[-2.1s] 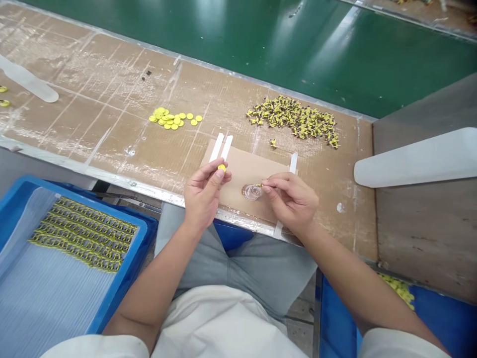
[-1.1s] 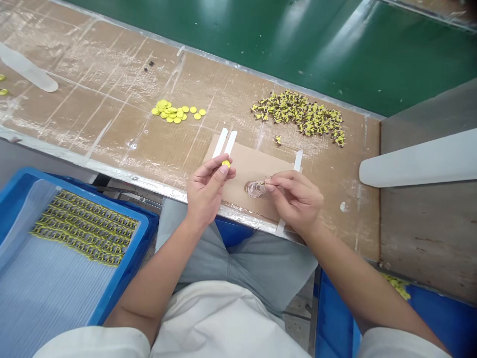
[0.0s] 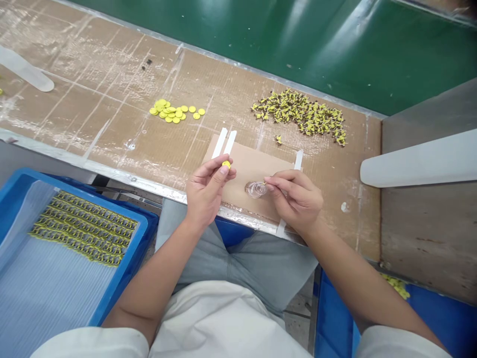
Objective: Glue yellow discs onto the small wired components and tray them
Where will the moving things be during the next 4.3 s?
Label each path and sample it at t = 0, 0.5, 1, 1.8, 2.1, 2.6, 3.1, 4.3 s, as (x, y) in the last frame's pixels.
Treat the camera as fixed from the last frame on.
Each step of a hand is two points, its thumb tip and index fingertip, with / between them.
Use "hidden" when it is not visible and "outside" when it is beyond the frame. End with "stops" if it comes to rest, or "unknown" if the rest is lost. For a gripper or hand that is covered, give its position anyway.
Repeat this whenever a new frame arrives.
yellow disc: (227, 164) (227, 168) (251, 186) (262, 189) stops
small yellow and black component: (263, 183) (270, 180) (290, 183) (276, 187) (277, 187) (276, 187) (275, 186) (272, 187)
left hand: (229, 168)/(228, 156) (229, 173)/(226, 161) (252, 189)/(249, 176) (262, 195)/(261, 179) stops
right hand: (269, 187)/(264, 181) (278, 181)/(277, 176) (295, 185)/(297, 177) (281, 189)/(289, 180) (280, 190)/(289, 180) (280, 190)/(288, 180) (280, 189)/(287, 180) (278, 193)/(284, 184)

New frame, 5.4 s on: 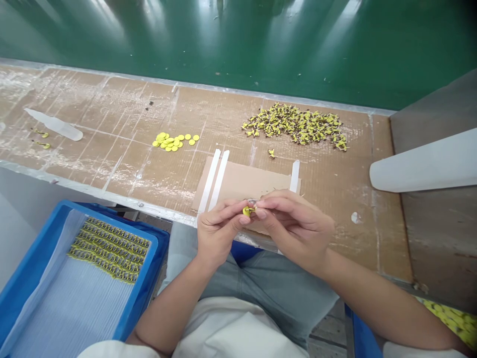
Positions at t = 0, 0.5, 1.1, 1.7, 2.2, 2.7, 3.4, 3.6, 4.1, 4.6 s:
yellow disc: (247, 212) (248, 213) (247, 212) (253, 215) (258, 215) (259, 214) (270, 250) (273, 253) (275, 260) (265, 252)
small yellow and black component: (252, 210) (252, 211) (252, 211) (259, 213) (265, 212) (265, 211) (274, 244) (275, 246) (277, 254) (267, 246)
left hand: (248, 218)/(244, 204) (250, 223)/(245, 206) (248, 221)/(244, 205) (254, 221)/(250, 207) (261, 222)/(257, 205) (260, 220)/(256, 206) (279, 264)/(264, 241) (281, 266)/(267, 246) (282, 269)/(270, 251) (270, 259)/(263, 245)
right hand: (259, 214)/(258, 209) (260, 217)/(258, 211) (261, 216)/(258, 212) (266, 219)/(265, 214) (274, 217)/(271, 213) (273, 218)/(270, 210) (281, 243)/(274, 235) (283, 248)/(276, 241) (279, 253)/(278, 248) (270, 247)/(267, 238)

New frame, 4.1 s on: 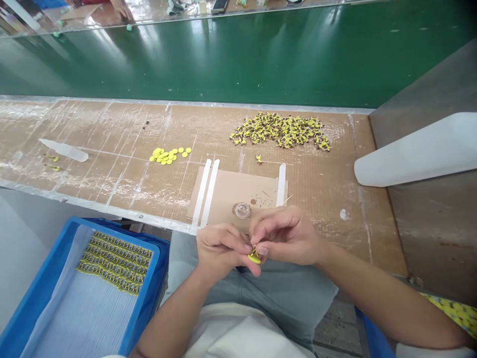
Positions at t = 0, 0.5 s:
left hand: (261, 267)/(249, 251) (253, 259)/(244, 246)
right hand: (258, 252)/(254, 247) (252, 247)/(246, 239)

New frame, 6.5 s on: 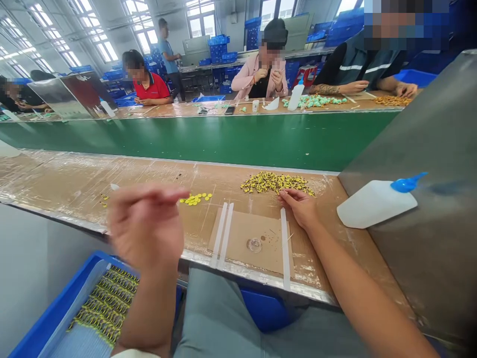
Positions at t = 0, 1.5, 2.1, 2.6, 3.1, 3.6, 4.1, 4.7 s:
yellow disc: hidden (263, 220) (253, 227) (232, 228) stops
small yellow and black component: hidden (267, 221) (277, 222) (269, 227) (262, 235) (258, 238) (255, 238) (254, 239)
left hand: (151, 201)/(160, 183) (265, 223)/(264, 216) (256, 231)/(253, 223) (234, 232)/(232, 223) (237, 233)/(236, 224) stops
right hand: (281, 193)/(282, 190) (271, 219)/(267, 213) (279, 219)/(272, 213) (268, 229)/(268, 220) (264, 233)/(264, 228) (263, 239)/(259, 234) (261, 239)/(255, 236) (260, 240)/(254, 236)

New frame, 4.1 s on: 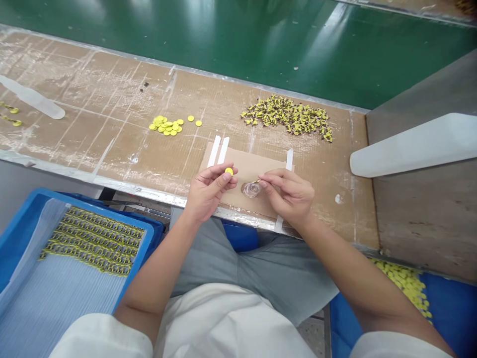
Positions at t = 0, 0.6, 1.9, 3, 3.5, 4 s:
yellow disc: (229, 171) (228, 171) (228, 171) (249, 183) (261, 188) (259, 188)
small yellow and black component: (256, 181) (255, 183) (257, 182) (280, 175) (278, 186) (273, 186)
left hand: (231, 175)/(232, 164) (231, 174)/(231, 165) (230, 175)/(230, 163) (250, 188)/(249, 175) (262, 192)/(260, 181) (260, 193)/(259, 181)
right hand: (263, 183)/(257, 179) (262, 184)/(256, 179) (264, 185)/(259, 177) (289, 175)/(288, 170) (282, 189)/(287, 182) (277, 191)/(282, 184)

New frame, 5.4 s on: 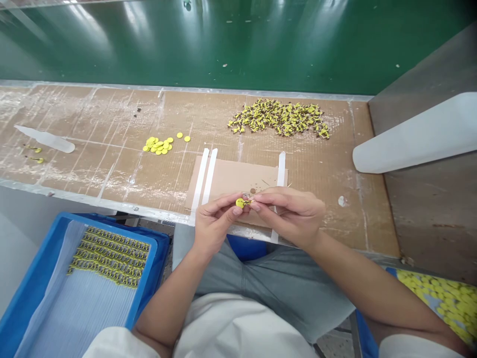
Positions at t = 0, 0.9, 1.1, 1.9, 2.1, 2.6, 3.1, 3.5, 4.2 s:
yellow disc: (240, 203) (240, 204) (240, 204) (240, 206) (240, 206) (240, 207) (241, 205) (244, 209) (251, 226)
small yellow and black component: (247, 202) (246, 203) (245, 203) (244, 204) (244, 205) (244, 206) (246, 203) (248, 206) (252, 218)
left hand: (242, 208)/(240, 195) (242, 212)/(240, 198) (241, 212)/(239, 198) (243, 212)/(239, 197) (244, 214)/(240, 199) (246, 215)/(240, 198) (245, 212)/(241, 196) (251, 218)/(245, 203) (249, 234)/(243, 225)
right hand: (255, 205)/(253, 202) (252, 209)/(251, 206) (252, 208)/(251, 205) (251, 208)/(249, 207) (250, 209)/(250, 207) (250, 210)/(249, 208) (252, 210)/(250, 207) (256, 212)/(253, 209) (254, 220)/(249, 211)

